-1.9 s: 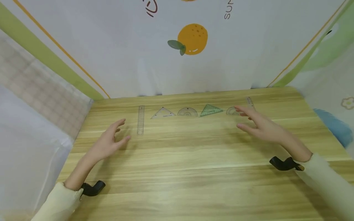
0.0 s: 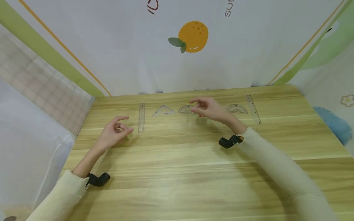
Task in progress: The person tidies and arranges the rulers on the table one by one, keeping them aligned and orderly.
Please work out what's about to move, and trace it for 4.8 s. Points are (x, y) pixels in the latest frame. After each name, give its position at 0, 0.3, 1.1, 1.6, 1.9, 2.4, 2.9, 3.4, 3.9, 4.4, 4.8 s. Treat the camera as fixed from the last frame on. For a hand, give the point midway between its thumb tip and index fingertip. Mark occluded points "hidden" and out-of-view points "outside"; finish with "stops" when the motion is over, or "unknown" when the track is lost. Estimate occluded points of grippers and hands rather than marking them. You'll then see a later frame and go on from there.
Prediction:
right hand: (188, 106) (183, 105) (174, 105) (167, 106) (162, 106) (157, 107) (156, 108) (153, 108) (148, 109) (145, 109) (143, 109)

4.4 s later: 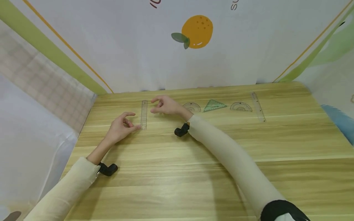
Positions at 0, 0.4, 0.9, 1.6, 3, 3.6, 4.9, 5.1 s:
right hand: (148, 107) (145, 107) (142, 107) (141, 104) stops

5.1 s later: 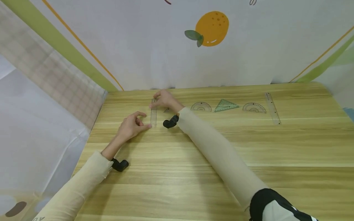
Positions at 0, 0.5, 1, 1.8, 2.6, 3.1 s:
right hand: (148, 102) (150, 102) (150, 99) (150, 93) (148, 90) (147, 90)

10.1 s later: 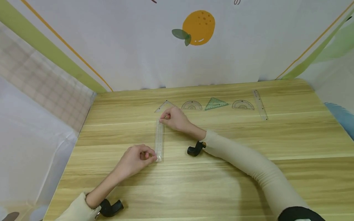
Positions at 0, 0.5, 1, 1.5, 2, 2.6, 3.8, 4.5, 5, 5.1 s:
left hand: (153, 159) (151, 158) (150, 158) (149, 159) (149, 158) (148, 156) (149, 136) (152, 132) stops
right hand: (157, 121) (157, 121) (156, 121) (155, 122) (155, 122) (155, 121) (161, 121) (171, 122) (178, 122) (179, 122)

